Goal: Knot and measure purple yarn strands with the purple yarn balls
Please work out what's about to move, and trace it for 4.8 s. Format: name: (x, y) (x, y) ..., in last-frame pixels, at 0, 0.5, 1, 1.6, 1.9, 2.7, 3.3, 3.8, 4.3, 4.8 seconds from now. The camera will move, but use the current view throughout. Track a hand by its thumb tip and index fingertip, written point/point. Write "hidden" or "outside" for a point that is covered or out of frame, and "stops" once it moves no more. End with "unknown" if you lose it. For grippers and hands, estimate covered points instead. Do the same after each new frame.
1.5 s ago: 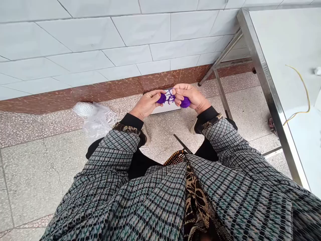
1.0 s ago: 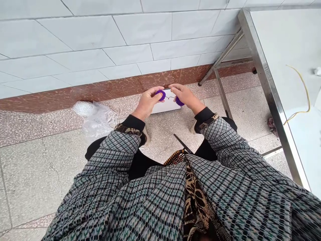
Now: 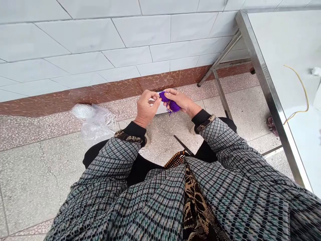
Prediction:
small purple yarn ball: (164, 96) (163, 95) (164, 95) (163, 95) (163, 94) (165, 95) (161, 104) (163, 97) (163, 99) (156, 96)
left hand: (159, 99)/(157, 99) (156, 97)/(157, 99) (159, 98)/(158, 98) (159, 97)/(156, 98) (158, 96)/(155, 98) (160, 103)/(158, 99) (159, 99)/(156, 99) (165, 101)/(162, 99) (164, 91)/(162, 101) (156, 85)/(157, 96)
right hand: (158, 92)/(162, 94) (158, 98)/(163, 93) (158, 94)/(164, 92) (157, 95)/(164, 93) (158, 96)/(163, 92) (161, 98)/(163, 94) (161, 105)/(158, 101) (162, 96)/(162, 96) (164, 103)/(159, 96) (166, 101)/(161, 104)

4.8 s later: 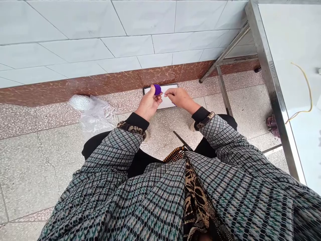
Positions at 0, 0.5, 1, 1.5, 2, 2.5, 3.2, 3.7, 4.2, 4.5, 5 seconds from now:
small purple yarn ball: (157, 90) (156, 91) (161, 96) (159, 96) (156, 94) (157, 92) (158, 93) (157, 92) (155, 93) (157, 95) (156, 96)
large purple yarn ball: hidden hidden (175, 104) (178, 103) hidden hidden hidden (170, 97) (170, 101) (171, 100) (170, 103)
left hand: (157, 79)/(158, 91) (158, 79)/(159, 92) (164, 88)/(164, 89) (164, 89)/(161, 92) (156, 86)/(157, 90) (155, 82)/(158, 85) (155, 81)/(159, 87) (159, 91)/(160, 85) (161, 98)/(155, 89) (162, 101)/(158, 92) (162, 102)/(158, 94)
right hand: (167, 96)/(162, 99) (165, 100)/(160, 106) (166, 98)/(160, 101) (168, 96)/(166, 98) (164, 102)/(163, 107) (165, 92)/(160, 88) (165, 94)/(162, 93) (162, 95)/(162, 95) (160, 92)/(160, 90) (160, 90)/(161, 94) (160, 95)/(163, 98)

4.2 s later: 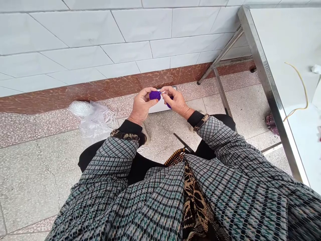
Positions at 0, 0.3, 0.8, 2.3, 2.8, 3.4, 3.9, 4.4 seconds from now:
small purple yarn ball: (154, 96) (156, 98) (156, 99) (154, 99) (150, 97) (156, 104) (155, 107) (154, 107)
large purple yarn ball: (170, 103) (170, 102) (169, 106) (169, 110) (172, 112) (179, 112) (180, 110) (179, 107)
left hand: (160, 101)/(154, 92) (162, 104)/(158, 95) (161, 104)/(158, 97) (158, 102)/(156, 94) (153, 95)/(151, 95) (158, 102)/(160, 102) (157, 105)/(159, 108) (157, 105)/(159, 105)
right hand: (159, 95)/(159, 93) (159, 93)/(160, 96) (159, 98)/(163, 101) (158, 103)/(152, 96) (161, 107)/(157, 100) (167, 106)/(163, 109) (166, 102)/(165, 105) (162, 97)/(162, 102)

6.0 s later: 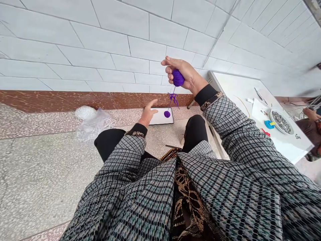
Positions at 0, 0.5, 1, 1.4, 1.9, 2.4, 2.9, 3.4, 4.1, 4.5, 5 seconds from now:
small purple yarn ball: (167, 114) (162, 116) (170, 115) (160, 107) (167, 114) (177, 111) (170, 110) (173, 114) (170, 113) stops
large purple yarn ball: (178, 78) (172, 83) (171, 83) (169, 79) (171, 78) (185, 76) (181, 76) (179, 79) (177, 80) (177, 80) (176, 84)
left hand: (158, 112)/(160, 101) (167, 91)/(171, 80) (174, 88)/(173, 80) (173, 84)/(168, 75) (158, 78)/(158, 78) (172, 107)/(177, 98) (162, 91)/(163, 90) (162, 94)/(165, 95) (162, 96)/(165, 97) (162, 98)/(166, 99) (164, 99)/(167, 100)

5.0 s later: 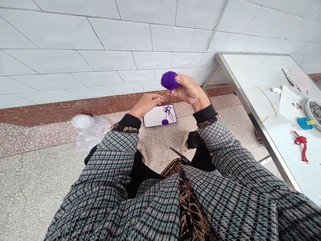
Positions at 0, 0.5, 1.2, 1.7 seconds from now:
large purple yarn ball: (170, 81) (170, 79) (174, 73) (183, 75)
left hand: (160, 100)/(164, 101) (161, 100)/(164, 101) (170, 115)/(176, 110) (164, 100)/(164, 101)
right hand: (169, 75)/(170, 78) (167, 70)/(170, 78) (177, 54)/(169, 71) (181, 59)/(178, 70)

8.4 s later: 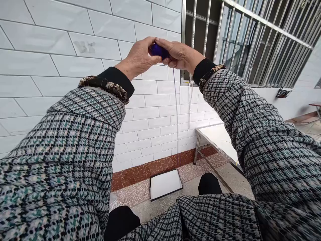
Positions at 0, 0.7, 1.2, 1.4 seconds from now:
large purple yarn ball: (159, 50) (151, 37) (149, 55) (151, 59)
left hand: (158, 61)/(163, 47) (147, 49)/(156, 31) (147, 63)/(154, 50) (148, 68)/(156, 56)

